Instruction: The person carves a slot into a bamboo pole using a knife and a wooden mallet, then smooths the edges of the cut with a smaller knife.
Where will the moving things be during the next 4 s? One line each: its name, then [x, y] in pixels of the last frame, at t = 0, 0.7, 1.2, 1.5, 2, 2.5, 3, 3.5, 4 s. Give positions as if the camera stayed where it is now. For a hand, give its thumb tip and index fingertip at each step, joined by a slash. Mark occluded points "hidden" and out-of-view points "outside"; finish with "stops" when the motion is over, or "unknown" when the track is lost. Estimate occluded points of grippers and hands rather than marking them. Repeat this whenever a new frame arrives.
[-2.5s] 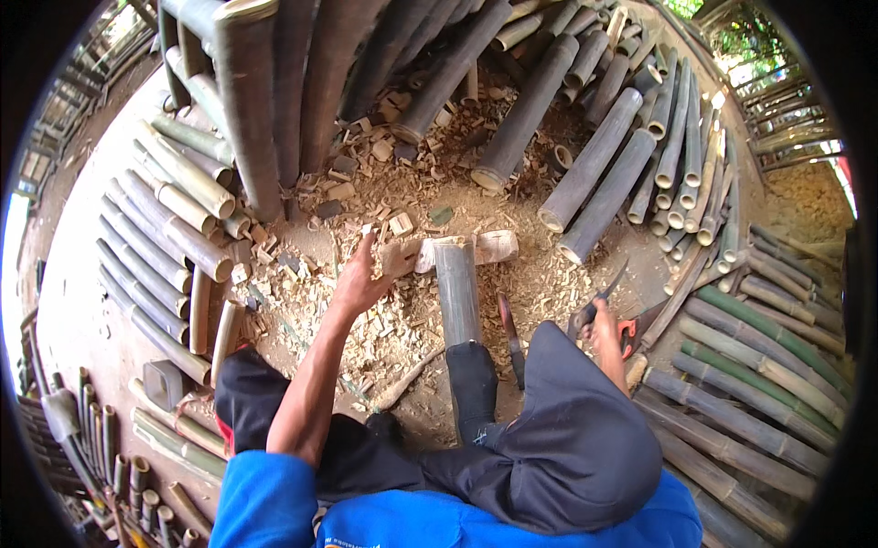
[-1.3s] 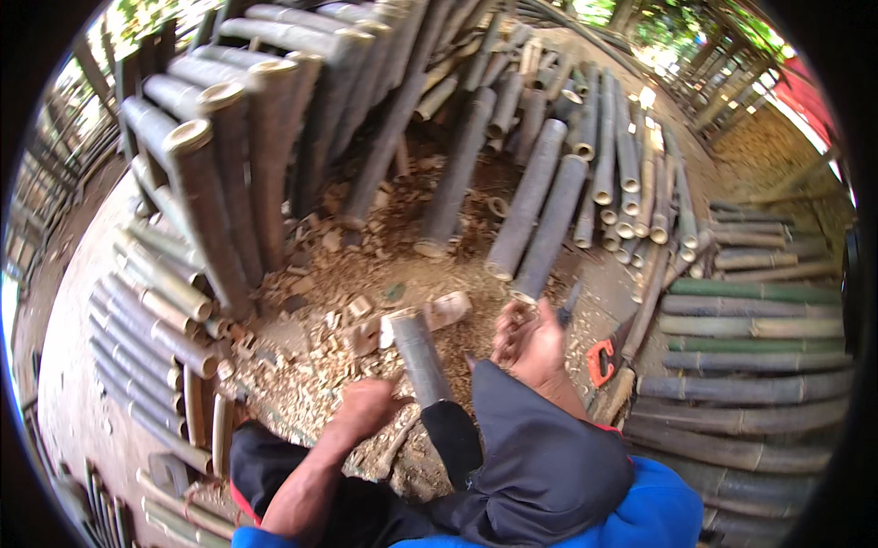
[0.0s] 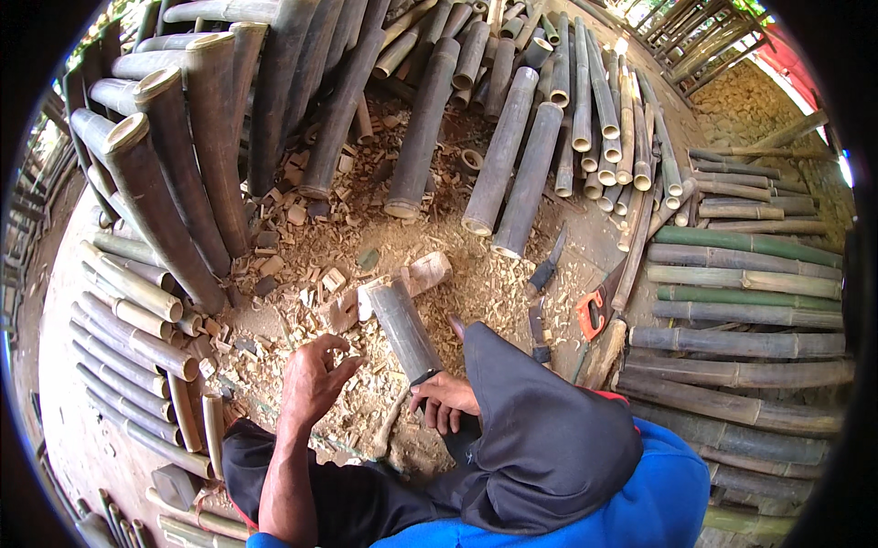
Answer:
dark bamboo pole with pale node: [137, 337] [137, 337] [137, 337] [137, 337] [137, 337] [132, 345] [65, 342] [384, 181] [525, 192]
left hand: [359, 364]/[342, 356] [373, 340]/[356, 328] [371, 353]/[367, 344] [298, 306]/[284, 298] [171, 308]/[154, 313] [173, 342]/[178, 347] [138, 344]/[134, 334] [398, 375]/[364, 299] [257, 351]/[233, 308]
right hand: [412, 389]/[414, 412] [424, 380]/[426, 399] [427, 361]/[427, 395] [429, 355]/[428, 395] unknown

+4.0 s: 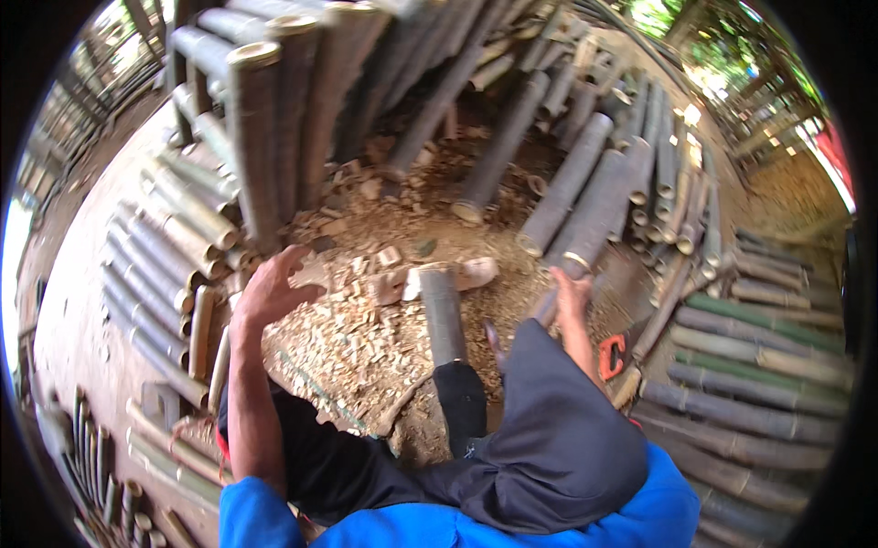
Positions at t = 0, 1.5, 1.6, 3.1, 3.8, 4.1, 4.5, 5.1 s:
dark bamboo pole with pale node: [593, 233] [513, 204] [511, 201] [395, 303] [391, 306] [391, 306] [391, 306] [370, 305]
dark bamboo pole with pale node: [158, 255] [158, 255] [158, 255] [165, 254] [380, 142] [641, 206] [660, 249] [630, 227]
left hand: [322, 293]/[312, 248] [432, 316]/[426, 268] [433, 318]/[426, 268] [178, 281]/[191, 273] [449, 345]/[422, 296] [456, 366]/[446, 311] [351, 308]/[335, 302] [370, 311]/[348, 305]
right hand: [554, 269]/[573, 267] [464, 373]/[458, 331] [452, 380]/[446, 333] [393, 392]/[403, 386] [481, 320]/[455, 246] [570, 293]/[590, 274] [638, 284]/[656, 285] [512, 391]/[523, 381]

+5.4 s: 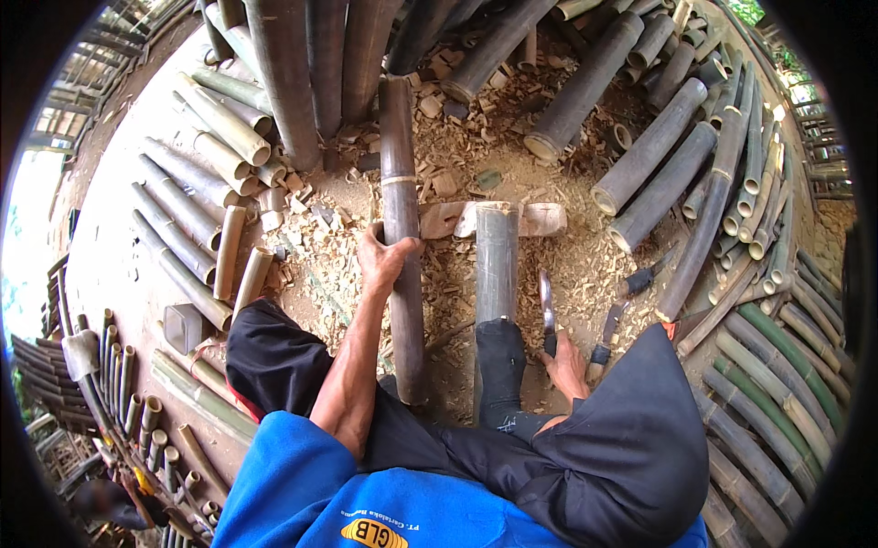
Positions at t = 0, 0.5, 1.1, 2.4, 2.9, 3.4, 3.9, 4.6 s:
large knife with black handle: [547, 312] [543, 313] [565, 342] [551, 319] [573, 287] [551, 204] [520, 195] hidden
dark bamboo pole with pale node: [402, 226] [470, 204] [540, 268] [281, 219] [581, 75] [655, 298] [648, 274] [673, 192]
left hand: [412, 241]/[386, 224] [465, 265]/[443, 221] [464, 307]/[474, 247] [316, 224]/[303, 214] [557, 220]/[518, 138] [714, 319]/[728, 275] [698, 291]/[713, 243] [620, 244]/[622, 158]
right hand: [542, 353]/[558, 337] [540, 348]/[558, 330] [569, 293]/[565, 224] [544, 343]/[548, 331] [563, 302]/[560, 295] [558, 244]/[549, 233] [553, 230]/[543, 217] [604, 273]/[607, 266]

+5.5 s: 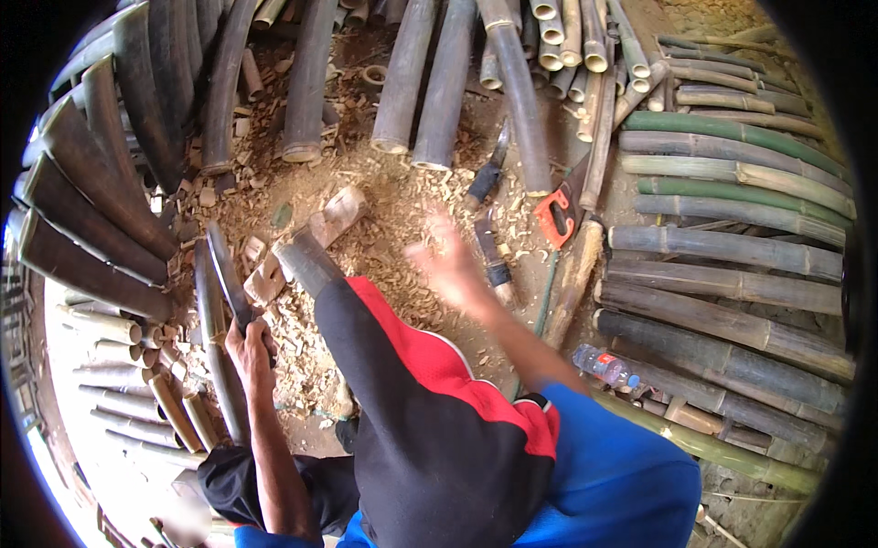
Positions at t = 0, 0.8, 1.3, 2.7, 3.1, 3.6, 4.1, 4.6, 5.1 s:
large knife with black handle: [233, 290] [267, 246] [282, 244] [281, 254] stops
frayed wooden club mallet: [573, 285] [583, 197] [347, 137] outside [284, 15] outside outside [328, 66] [423, 238]
left hand: [257, 313]/[263, 315] [252, 267]/[243, 283] [268, 262]/[247, 280] [270, 270]/[254, 286] [269, 274]/[250, 288] [269, 268]/[252, 286] [275, 271]/[256, 286] [273, 273]/[252, 290] [268, 274]/[259, 281]
right hand: [409, 257]/[432, 211] [540, 272]/[544, 254] [431, 208]/[419, 180] [265, 54]/outside [308, 100]/[326, 82] outside/[296, 6] [303, 3]/[315, 18] [379, 210]/[380, 137] [516, 338]/[521, 324]

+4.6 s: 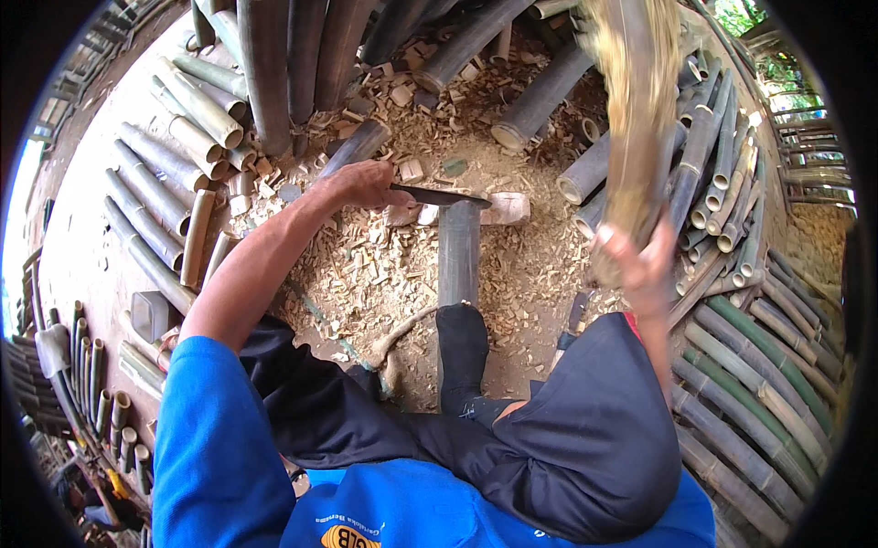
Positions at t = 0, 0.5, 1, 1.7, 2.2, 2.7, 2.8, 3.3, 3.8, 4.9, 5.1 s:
large knife with black handle: [431, 196] [434, 194] [440, 193] [446, 178] [437, 192] [507, 137] [490, 158] [429, 251] [431, 250] [426, 246] [436, 245]
frayed wooden club mallet: [638, 123] [547, 274] [547, 274] [547, 274] [547, 274] [557, 269] [577, 256] [591, 201] [562, 204] [516, 254] [513, 311]
left hand: [416, 202]/[379, 199] [408, 199]/[389, 197] [421, 191]/[386, 178] [431, 189]/[404, 172] [420, 208]/[387, 210] [452, 132]/[437, 133] [438, 152]/[426, 152] [397, 263]/[386, 245] [396, 261]/[387, 246] [379, 241]/[379, 247] [383, 240]/[380, 245]
right hand: [603, 243]/[619, 194] [545, 397]/[553, 389] [518, 423]/[524, 420] [524, 395]/[532, 389] [552, 339]/[565, 333] [543, 322]/[559, 301] [561, 321]/[575, 298] [587, 258]/[591, 237] [570, 273]/[578, 229] [549, 248]/[540, 237] [550, 250]/[542, 240]

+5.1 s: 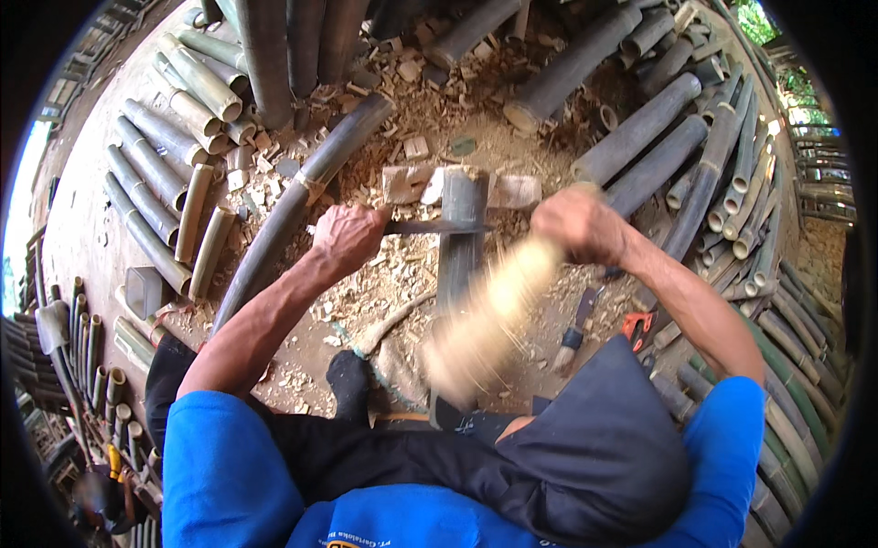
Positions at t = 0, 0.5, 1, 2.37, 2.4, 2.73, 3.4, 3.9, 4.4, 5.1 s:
large knife with black handle: [425, 226] [422, 225] [417, 227] [418, 217] [417, 222] [423, 213] [446, 168] [435, 172] [436, 171] [429, 176]
frayed wooden club mallet: [505, 299] [496, 359] [460, 304] [491, 228] [488, 237] [430, 322] [601, 159] [591, 142] [643, 92] [534, 84]
left hand: [369, 220]/[367, 226] [367, 228]/[363, 228] [368, 222]/[362, 225] [373, 217]/[370, 209] [373, 216]/[371, 207] [388, 216]/[378, 211] [416, 171]/[376, 171] [414, 180]/[370, 180] [414, 181]/[371, 177] [406, 182]/[370, 181]
right hand: [548, 234]/[539, 222] [532, 260]/[529, 252] [530, 254]/[532, 250] [550, 212]/[547, 199] [550, 216]/[547, 203] [524, 304]/[508, 270] [590, 253]/[605, 207] [582, 249]/[604, 193] [563, 184]/[609, 130] [551, 176]/[562, 124]

